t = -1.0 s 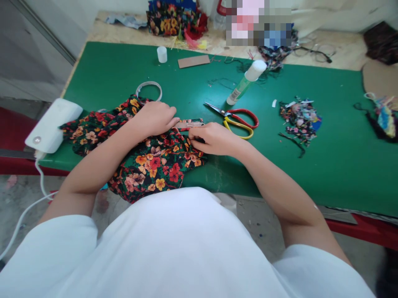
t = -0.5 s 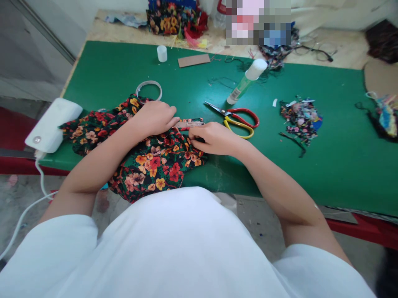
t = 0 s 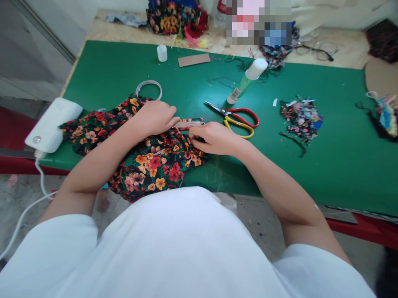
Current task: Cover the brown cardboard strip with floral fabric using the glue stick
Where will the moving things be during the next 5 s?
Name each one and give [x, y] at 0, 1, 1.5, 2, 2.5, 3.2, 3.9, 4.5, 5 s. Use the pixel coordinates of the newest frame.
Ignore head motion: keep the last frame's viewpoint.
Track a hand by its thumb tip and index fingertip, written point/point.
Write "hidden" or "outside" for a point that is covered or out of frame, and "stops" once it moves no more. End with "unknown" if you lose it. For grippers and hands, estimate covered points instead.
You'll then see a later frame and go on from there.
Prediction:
left hand: [176, 117]/[169, 115] [178, 118]/[170, 116] [177, 118]/[171, 116] [178, 119]/[170, 116] [177, 118]/[170, 116] [177, 119]/[170, 116] [175, 131]/[167, 121] [180, 133]/[173, 131] [183, 137]/[170, 123]
right hand: [192, 140]/[195, 144] [192, 140]/[193, 144] [192, 139]/[193, 143] [194, 137]/[194, 141] [196, 125]/[197, 121] [197, 123]/[194, 120] [202, 126]/[204, 118] [201, 131]/[202, 135] [192, 147]/[190, 137]

